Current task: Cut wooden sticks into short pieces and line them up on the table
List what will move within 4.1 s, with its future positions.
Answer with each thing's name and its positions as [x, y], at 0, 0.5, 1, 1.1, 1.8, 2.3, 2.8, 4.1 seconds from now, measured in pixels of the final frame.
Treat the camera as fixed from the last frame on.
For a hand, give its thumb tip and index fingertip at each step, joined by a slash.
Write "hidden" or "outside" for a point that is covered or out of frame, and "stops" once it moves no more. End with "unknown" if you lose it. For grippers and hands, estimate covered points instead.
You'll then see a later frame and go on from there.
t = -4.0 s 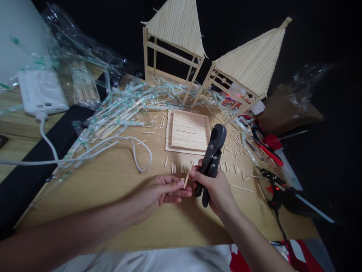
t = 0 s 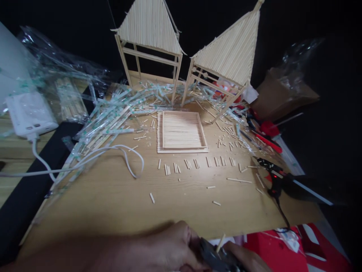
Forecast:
black and silver cutting pliers: hidden hidden hidden [231, 249] [228, 230] [229, 224] [245, 215] [244, 214]
thin wooden stick: [221, 243] [234, 233] [232, 232] [233, 233] [233, 221] [230, 212] [248, 202] [231, 198]
left hand: outside/[213, 268] [234, 259]/[234, 260] [234, 255]/[233, 262] [236, 257]/[232, 262] [237, 245]/[229, 244] [232, 230]/[230, 233] [253, 230]/[246, 231] [244, 217]/[246, 219]

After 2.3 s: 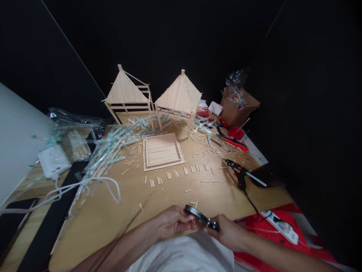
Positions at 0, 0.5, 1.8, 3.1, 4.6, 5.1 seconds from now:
black and silver cutting pliers: [203, 218] [210, 207] [214, 207] [197, 169] [200, 170] [215, 200]
thin wooden stick: [196, 206] [204, 195] [201, 196] [188, 184] [189, 185] [194, 187]
short wooden stick piece: hidden hidden hidden [182, 187] [187, 187] [191, 187]
left hand: [196, 219]/[196, 222] [204, 213]/[202, 216] [210, 209]/[211, 210] [183, 187]/[185, 189] [192, 185]/[192, 188] [193, 190]/[195, 188]
right hand: [206, 229]/[212, 237] [219, 216]/[219, 215] [218, 213]/[221, 217] [188, 177]/[188, 182] [189, 179]/[191, 182] [223, 198]/[211, 184]

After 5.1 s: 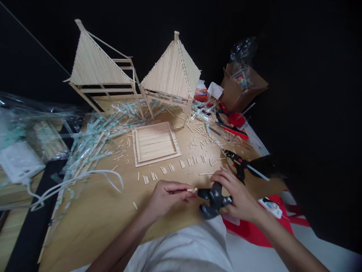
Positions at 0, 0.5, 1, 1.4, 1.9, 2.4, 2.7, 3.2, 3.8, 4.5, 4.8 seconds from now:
black and silver cutting pliers: [215, 200] [215, 205] [208, 202] [206, 205] [214, 222] [219, 223] [218, 217] [217, 215] [223, 176] [194, 134] [191, 132]
thin wooden stick: [193, 190] [191, 206] [195, 211] [190, 210] [208, 219] hidden hidden hidden [188, 185] hidden hidden
short wooden stick piece: [189, 190] hidden hidden hidden hidden hidden hidden hidden [185, 185] [166, 162] [166, 157]
left hand: [192, 194]/[194, 191] [190, 204]/[200, 210] [188, 208]/[194, 217] [190, 212]/[195, 218] [208, 235]/[208, 231] [216, 230]/[214, 230] [213, 224]/[211, 224] [212, 222]/[211, 221] [190, 188]/[193, 188] [167, 163]/[170, 163] [168, 158]/[172, 157]
right hand: [224, 197]/[211, 183] [221, 190]/[214, 179] [217, 193]/[208, 181] [214, 202]/[212, 196] [225, 226]/[222, 226] [220, 229]/[223, 235] [222, 223]/[224, 225] [222, 220]/[224, 225] [220, 188]/[215, 177] [191, 140]/[197, 127] [179, 156]/[177, 143]

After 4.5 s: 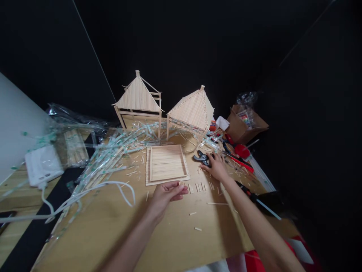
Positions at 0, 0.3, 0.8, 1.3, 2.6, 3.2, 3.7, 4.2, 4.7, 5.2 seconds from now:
long thin wooden stick: hidden hidden hidden hidden hidden [181, 175] [180, 177] [180, 177] [191, 183] [202, 205]
short wooden stick piece: [182, 184] [183, 179] [187, 177] hidden [163, 159] [171, 168] [172, 169] [174, 169] hidden hidden
left hand: [184, 185]/[185, 185] [185, 180]/[187, 180] [191, 179]/[193, 179] [187, 174]/[189, 175] [165, 161]/[167, 162] [175, 170]/[178, 171] [176, 171]/[177, 170] [177, 171]/[179, 169] [187, 194]/[190, 189] [177, 217]/[185, 210]
right hand: [202, 165]/[207, 153] [194, 180]/[193, 167] [191, 182]/[189, 176] [186, 177]/[184, 172] [180, 142]/[183, 138] [189, 188]/[186, 183] [184, 192]/[183, 190] [183, 191]/[181, 189] [193, 195]/[193, 194] [205, 215]/[204, 216]

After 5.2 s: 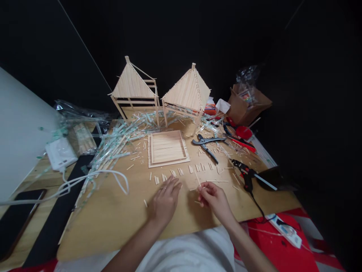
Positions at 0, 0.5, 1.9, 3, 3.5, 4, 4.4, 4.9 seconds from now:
long thin wooden stick: [198, 180] [197, 181] [192, 183] [194, 179] [193, 185] [190, 172] [192, 170] [188, 169]
left hand: [176, 191]/[183, 186] [179, 188]/[182, 185] [190, 178]/[191, 178] [194, 180]/[196, 179] [185, 188]/[195, 179] [189, 179]/[191, 181] [193, 182]/[193, 183] [190, 176]/[191, 174]
right hand: [200, 187]/[200, 190] [201, 190]/[201, 192] [199, 196]/[194, 195] [198, 183]/[194, 184] [194, 184]/[194, 191] [198, 165]/[195, 167] [187, 177]/[188, 180] [185, 172]/[187, 175]

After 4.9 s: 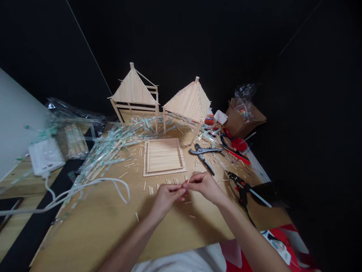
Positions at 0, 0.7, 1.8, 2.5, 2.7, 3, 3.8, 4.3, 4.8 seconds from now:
black and silver cutting pliers: [202, 152] [202, 150] [218, 220] [208, 240] [212, 255] [213, 246] [218, 216] [219, 216] [229, 179]
long thin wooden stick: [186, 182] [184, 179] [214, 232] [200, 228] [204, 234] [207, 224] hidden hidden hidden
left hand: [188, 189]/[188, 187] [182, 185]/[184, 187] [196, 213]/[204, 228] [197, 253]/[197, 258] [201, 264]/[200, 269] [206, 244]/[203, 252] [171, 207]/[177, 201] [171, 208]/[177, 200] [171, 208]/[174, 203]
right hand: [184, 185]/[185, 188] [208, 162]/[209, 147] [226, 213]/[219, 199] [221, 246]/[209, 235] outside/[214, 261] [216, 259]/[211, 260] [216, 224]/[215, 228] [217, 227]/[217, 230] [227, 190]/[226, 187]

